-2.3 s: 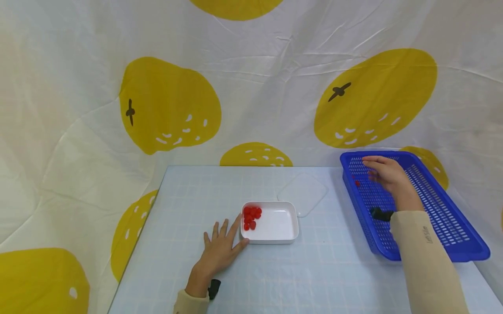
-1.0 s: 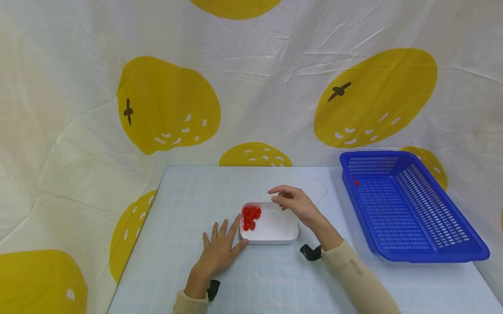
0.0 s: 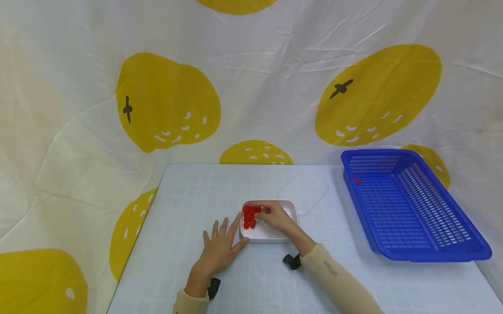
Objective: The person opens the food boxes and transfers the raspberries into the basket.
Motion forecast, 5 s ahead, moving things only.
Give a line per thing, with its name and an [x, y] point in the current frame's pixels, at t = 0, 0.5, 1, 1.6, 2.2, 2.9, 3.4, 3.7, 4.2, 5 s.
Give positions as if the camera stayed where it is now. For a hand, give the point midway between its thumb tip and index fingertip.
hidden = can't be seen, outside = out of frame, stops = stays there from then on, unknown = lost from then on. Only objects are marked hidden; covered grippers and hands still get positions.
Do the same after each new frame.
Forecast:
red raspberry: hidden [254, 213] [254, 212] [258, 208] [279, 194] [317, 166] [355, 157] [366, 161] [369, 174] [371, 180]
right hand: [251, 211] [251, 213] [252, 212] [259, 208] [278, 195] [318, 167] [356, 157] [366, 160] [370, 173] [355, 156]

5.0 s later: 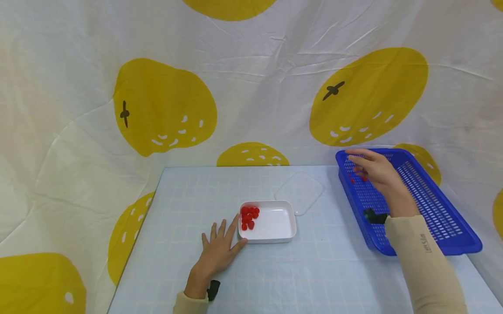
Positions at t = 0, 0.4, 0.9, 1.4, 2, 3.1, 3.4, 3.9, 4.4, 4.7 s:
red raspberry: hidden hidden hidden hidden hidden [247, 217] [247, 217] [252, 210] [266, 201] [278, 196]
right hand: [349, 155] [320, 163] [288, 182] [263, 200] [249, 213] [246, 218] [246, 217] [251, 211] [267, 201] [278, 196]

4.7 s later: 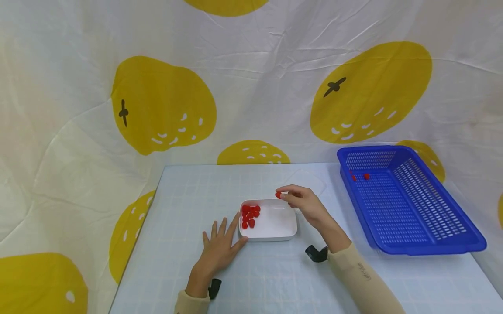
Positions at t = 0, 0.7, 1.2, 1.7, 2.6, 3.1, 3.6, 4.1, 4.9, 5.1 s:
red raspberry: [278, 194] [324, 174] [374, 167] [390, 172] [369, 180] stops
right hand: [279, 194] [326, 174] [377, 168] [392, 172] [385, 170] [340, 171] [291, 185] [263, 204] [251, 219] [250, 222]

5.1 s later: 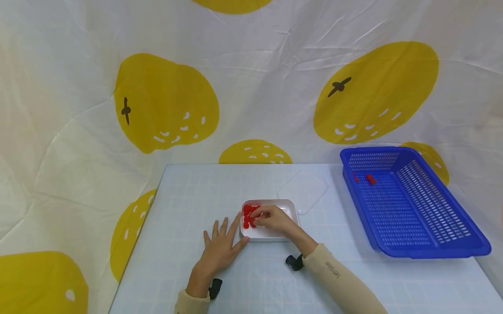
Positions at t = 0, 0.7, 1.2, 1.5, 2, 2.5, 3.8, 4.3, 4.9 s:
red raspberry: [253, 223] [253, 222] [253, 220] [258, 211] [282, 190] [318, 169] [369, 182] stops
right hand: [252, 222] [252, 223] [253, 220] [259, 211] [282, 190] [321, 169] [370, 182] [373, 175] [353, 165]

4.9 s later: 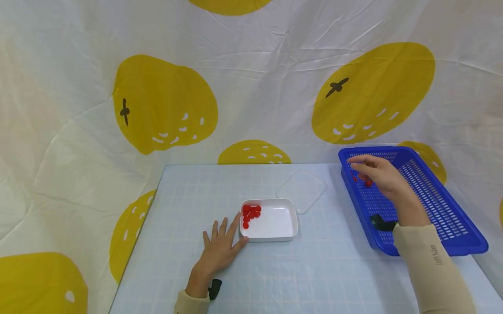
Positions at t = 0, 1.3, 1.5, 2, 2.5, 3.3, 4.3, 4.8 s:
red raspberry: [246, 225] [246, 225] [246, 225] [246, 225] [246, 225] [246, 224] [246, 222] [251, 213]
right hand: [351, 165] [271, 199] [262, 205] [250, 215] [244, 222] [244, 225] [244, 222] [251, 212]

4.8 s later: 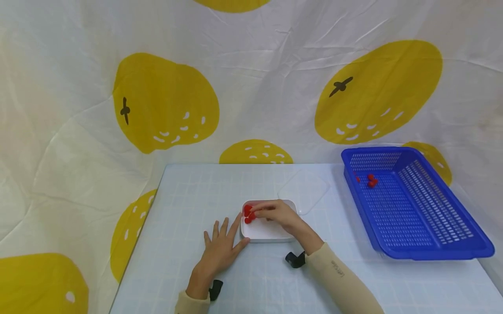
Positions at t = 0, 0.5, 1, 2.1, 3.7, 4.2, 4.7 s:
red raspberry: [252, 214] [265, 203] [281, 191] [323, 169] [386, 167] [389, 175] [391, 188]
right hand: [253, 213] [266, 202] [282, 191] [326, 167] [389, 167] [391, 175] [390, 163]

